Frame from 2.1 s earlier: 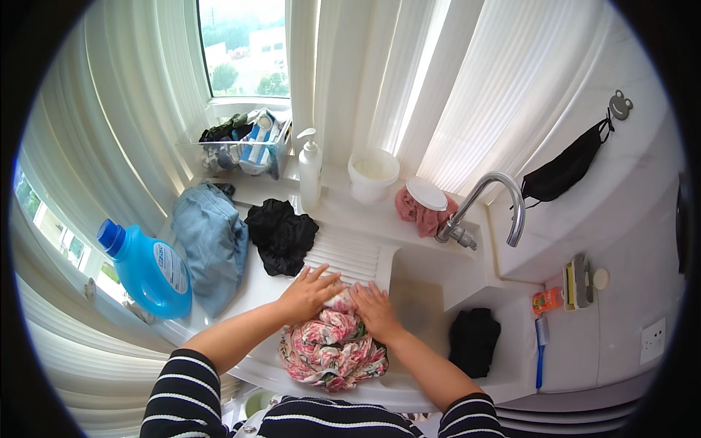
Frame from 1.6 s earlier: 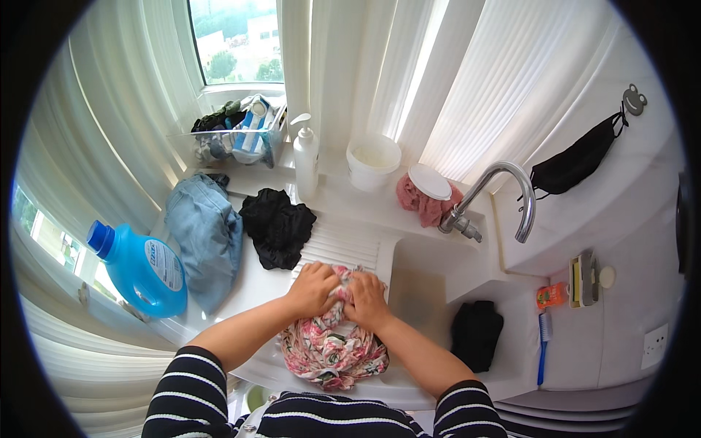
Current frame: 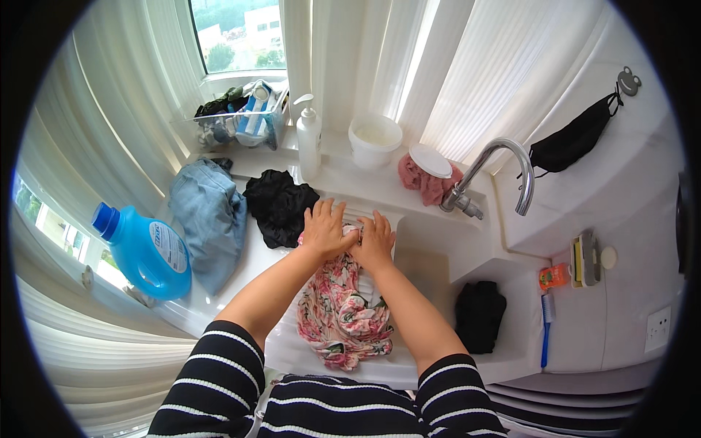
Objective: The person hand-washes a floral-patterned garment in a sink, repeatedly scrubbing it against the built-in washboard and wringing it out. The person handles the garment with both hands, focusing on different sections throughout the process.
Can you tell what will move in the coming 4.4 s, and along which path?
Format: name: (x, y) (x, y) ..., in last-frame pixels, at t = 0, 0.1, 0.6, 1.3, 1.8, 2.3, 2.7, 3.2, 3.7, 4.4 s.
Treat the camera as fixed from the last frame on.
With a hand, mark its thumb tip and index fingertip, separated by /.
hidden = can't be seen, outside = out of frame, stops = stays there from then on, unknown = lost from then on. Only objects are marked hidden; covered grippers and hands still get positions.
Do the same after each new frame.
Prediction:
pink floral garment: (342, 300) (345, 309) (345, 311) (346, 317) (346, 299) (355, 300) (354, 301) (350, 313) stops
left hand: (352, 233)/(341, 213) (354, 267)/(345, 244) (353, 246)/(344, 242) (354, 276)/(340, 271) (328, 249)/(320, 255) (346, 291)/(340, 260) (355, 259)/(346, 233) (344, 269)/(343, 265) (343, 276)/(343, 268) (347, 278)/(347, 274)
right hand: (349, 242)/(359, 229) (349, 272)/(359, 250) (347, 272)/(355, 252) (353, 283)/(351, 267) (379, 266)/(377, 248) (415, 208)/(402, 209) (381, 210)/(377, 225) (341, 254)/(347, 253) (343, 252)/(349, 250) (336, 237)/(344, 240)

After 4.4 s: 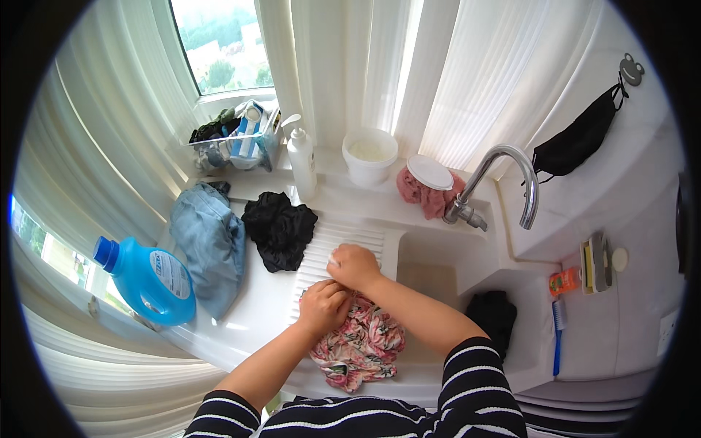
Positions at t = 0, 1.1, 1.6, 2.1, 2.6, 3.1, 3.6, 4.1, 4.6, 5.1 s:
pink floral garment: (358, 337) (350, 346) (358, 326) (355, 327) (351, 341) (358, 322) (353, 311) (354, 336) (360, 325) (359, 322)
left hand: (348, 299)/(348, 294) (331, 300)/(330, 293) (333, 298)/(334, 292) (333, 298)/(334, 293) (333, 299)/(335, 293) (340, 295)/(337, 285) (310, 273)/(308, 276) (336, 308)/(330, 296) stops
right hand: (336, 257)/(344, 259) (337, 300)/(344, 297) (362, 245)/(369, 243) (351, 239)/(356, 242) (322, 276)/(331, 278) (371, 264)/(366, 236) (386, 235)/(400, 231) (330, 288)/(337, 286) (364, 234)/(368, 238) (361, 233)/(373, 230)

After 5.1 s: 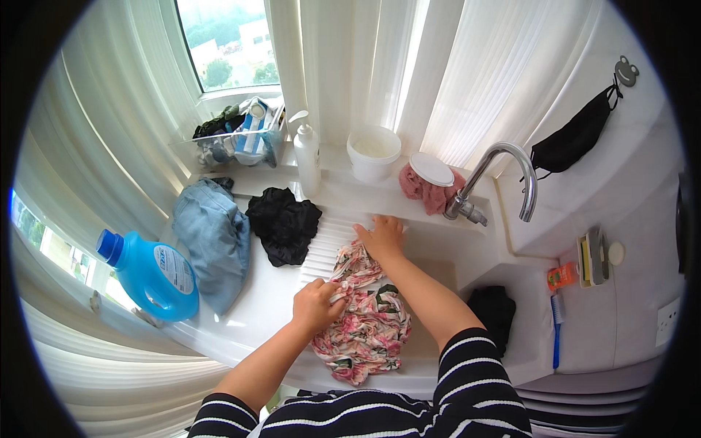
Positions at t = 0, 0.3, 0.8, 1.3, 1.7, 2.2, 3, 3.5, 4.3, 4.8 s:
pink floral garment: (361, 316) (357, 332) (357, 337) (362, 322) (362, 329) (357, 337) (358, 323) (364, 314) (360, 298) (355, 324)
left hand: (342, 302)/(337, 289) (342, 301)/(338, 289) (339, 300)/(336, 288) (342, 299)/(341, 284) (341, 303)/(338, 287) (333, 307)/(336, 297) (340, 294)/(345, 285) (326, 269)/(324, 264) (328, 276)/(338, 253) (361, 356)/(358, 324)
right hand: (362, 230)/(373, 226) (348, 296)/(344, 280) (323, 275)/(327, 271) (348, 238)/(356, 238) (345, 284)/(352, 278) (323, 283)/(328, 277) (356, 249)/(364, 252) (389, 268)/(397, 251) (375, 288)/(387, 264) (356, 364)/(357, 328)

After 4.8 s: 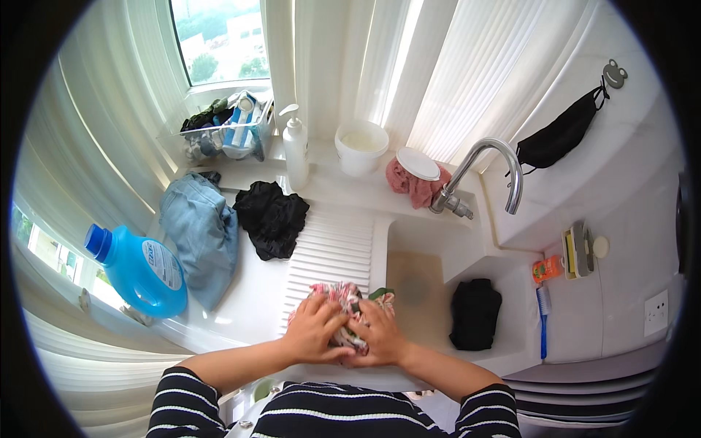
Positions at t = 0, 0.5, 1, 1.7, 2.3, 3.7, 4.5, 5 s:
pink floral garment: (344, 315) (344, 301) (341, 302) (338, 256) (338, 257) (340, 288) (342, 273) (343, 277)
left hand: (351, 348)/(347, 316) (342, 309)/(333, 304) (345, 323)/(330, 302) (344, 246)/(330, 227) (346, 241)/(329, 224) (341, 287)/(331, 274) (346, 284)/(333, 262) (349, 283)/(333, 259)
right hand: (346, 356)/(346, 320) (347, 332)/(345, 295) (344, 324)/(354, 298) (341, 266)/(353, 234) (347, 250)/(361, 227) (342, 301)/(347, 277) (346, 298)/(354, 263) (347, 294)/(348, 260)

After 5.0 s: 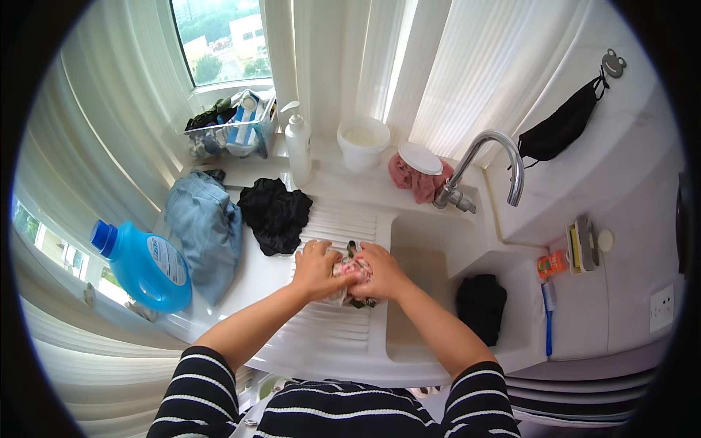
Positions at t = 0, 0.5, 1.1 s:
right hand: (352, 290)/(354, 256) (354, 271)/(375, 232) (355, 298)/(364, 273)

